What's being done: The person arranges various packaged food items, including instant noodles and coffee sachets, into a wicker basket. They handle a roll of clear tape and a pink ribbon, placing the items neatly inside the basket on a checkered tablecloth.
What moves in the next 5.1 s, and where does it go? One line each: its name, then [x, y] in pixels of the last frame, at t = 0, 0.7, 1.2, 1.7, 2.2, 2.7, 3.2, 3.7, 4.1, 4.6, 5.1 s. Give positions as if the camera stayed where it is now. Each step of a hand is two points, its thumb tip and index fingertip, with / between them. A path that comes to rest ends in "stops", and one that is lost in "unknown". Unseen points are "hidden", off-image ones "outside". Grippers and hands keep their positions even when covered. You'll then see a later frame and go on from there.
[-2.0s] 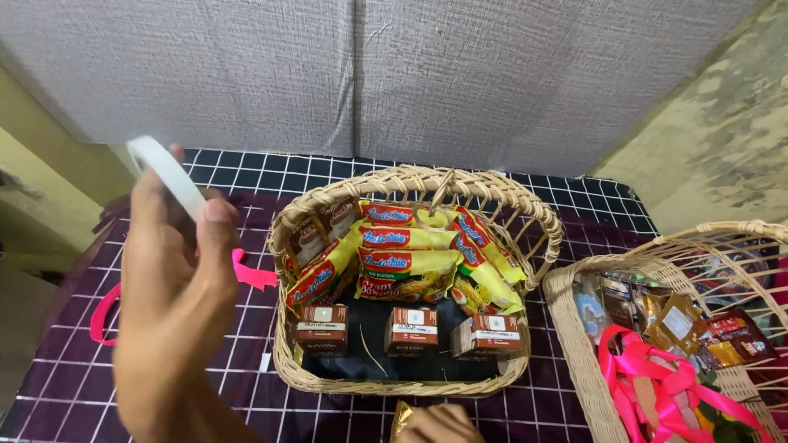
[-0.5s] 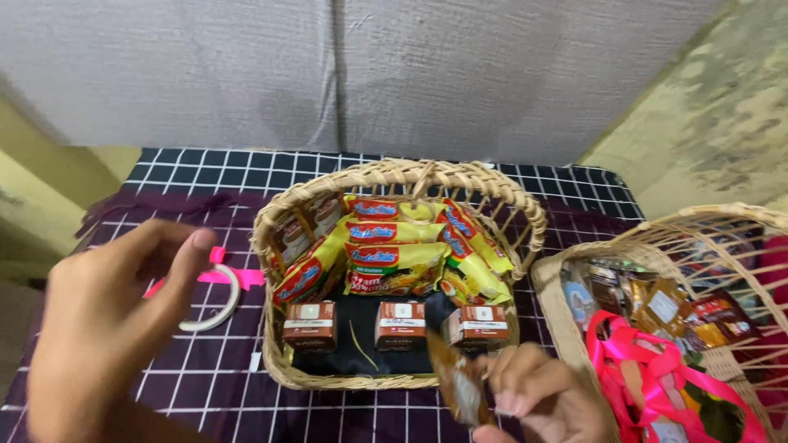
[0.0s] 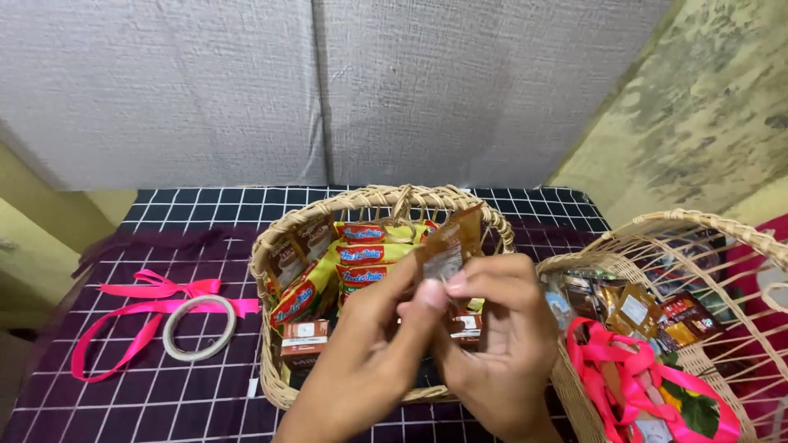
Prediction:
gold Indocafe Coffeemix sachet: [449, 250] [405, 225] [423, 223] [431, 219] [419, 218] [372, 200] [391, 203] [391, 200] [405, 200] stops
small white strip of tape: hidden [419, 295] [424, 279] [428, 273] [421, 265] [421, 256] [421, 248] [407, 264] [400, 254] stops
left hand: [441, 290]/[466, 238] [384, 249]/[404, 219] [395, 250]/[413, 233] [415, 267]/[432, 251] [409, 257]/[412, 264] [369, 231]/[374, 238] [362, 224]/[406, 228] [353, 225]/[395, 204] [384, 260]/[410, 209] [393, 248]/[408, 209] [396, 245]/[407, 209]
right hand: [421, 305]/[458, 289] [430, 314]/[501, 274] [441, 288]/[487, 250] [443, 285]/[496, 234] [442, 287]/[510, 237] [454, 283]/[486, 235] [438, 261]/[439, 255] [428, 270]/[424, 269] [426, 264]/[423, 265] stops

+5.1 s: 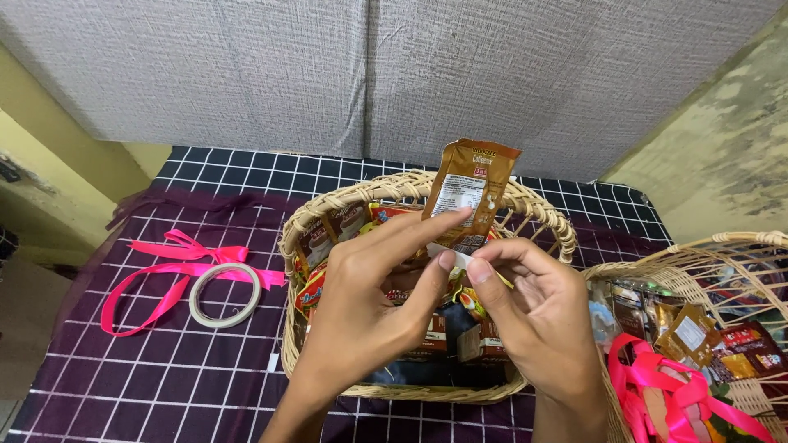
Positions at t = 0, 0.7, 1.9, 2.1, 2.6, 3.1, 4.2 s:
gold Indocafe Coffeemix sachet: [468, 199] [464, 197] [469, 200] [466, 210] [490, 214] [499, 237] [543, 251]
small white strip of tape: [449, 255] [452, 255] [471, 256] [473, 264] [484, 275] [494, 294] [504, 303]
left hand: [452, 253]/[471, 211] [433, 257]/[467, 206] [452, 256]/[478, 219] [473, 268]/[477, 232] [475, 274]/[477, 230] [459, 295]/[471, 258] [473, 303]/[478, 295]
right hand: [474, 268]/[469, 264] [470, 264]/[465, 263] [493, 256]/[496, 249] [501, 275]/[508, 256] [505, 268]/[536, 228] [482, 313]/[511, 254] [564, 297]/[539, 288]

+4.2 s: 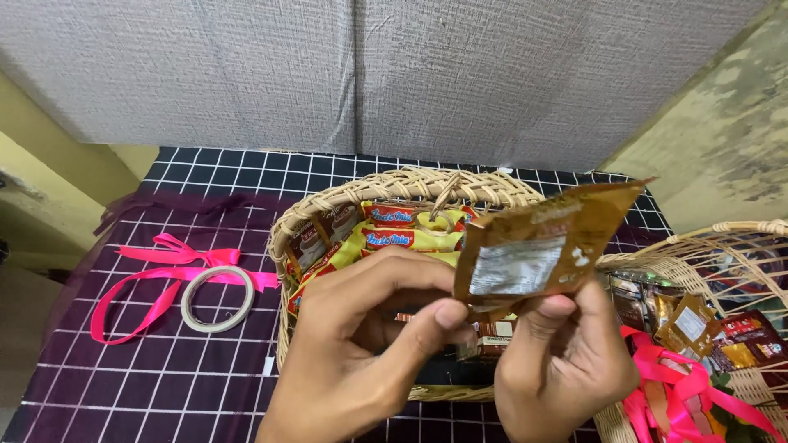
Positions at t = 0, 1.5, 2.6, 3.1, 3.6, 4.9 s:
gold Indocafe Coffeemix sachet: [536, 249] [509, 239] [488, 227] [198, 143] [513, 294] [402, 211]
small white strip of tape: [495, 304] hidden [486, 288] hidden hidden hidden
left hand: [461, 306]/[467, 298] [467, 294]/[467, 305] [435, 271]/[432, 274] [167, 225]/[162, 225] [351, 334]/[331, 333] [381, 252]/[371, 268]
right hand: [558, 296]/[532, 285] [492, 302]/[487, 296] [505, 290]/[507, 287] unknown

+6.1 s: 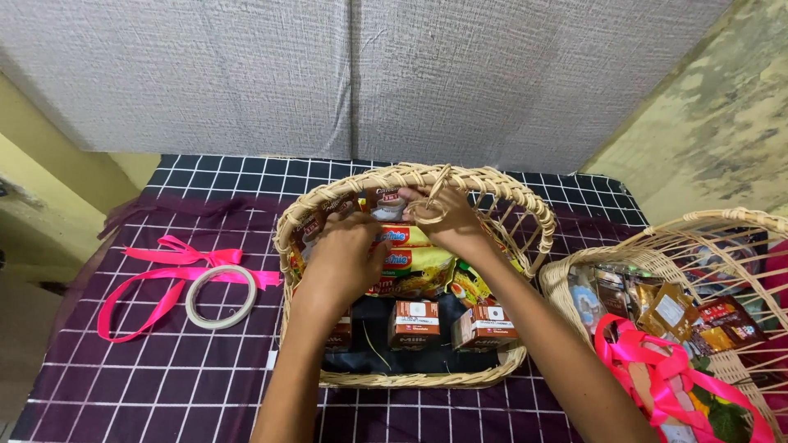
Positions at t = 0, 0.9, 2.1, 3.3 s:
left hand: [387, 245]/[375, 245] [392, 236]/[383, 214] [395, 229]/[378, 187] [373, 242]/[379, 200]
right hand: [417, 213]/[410, 201] [393, 214]/[414, 222] [400, 216]/[418, 224] [400, 211]/[427, 212]

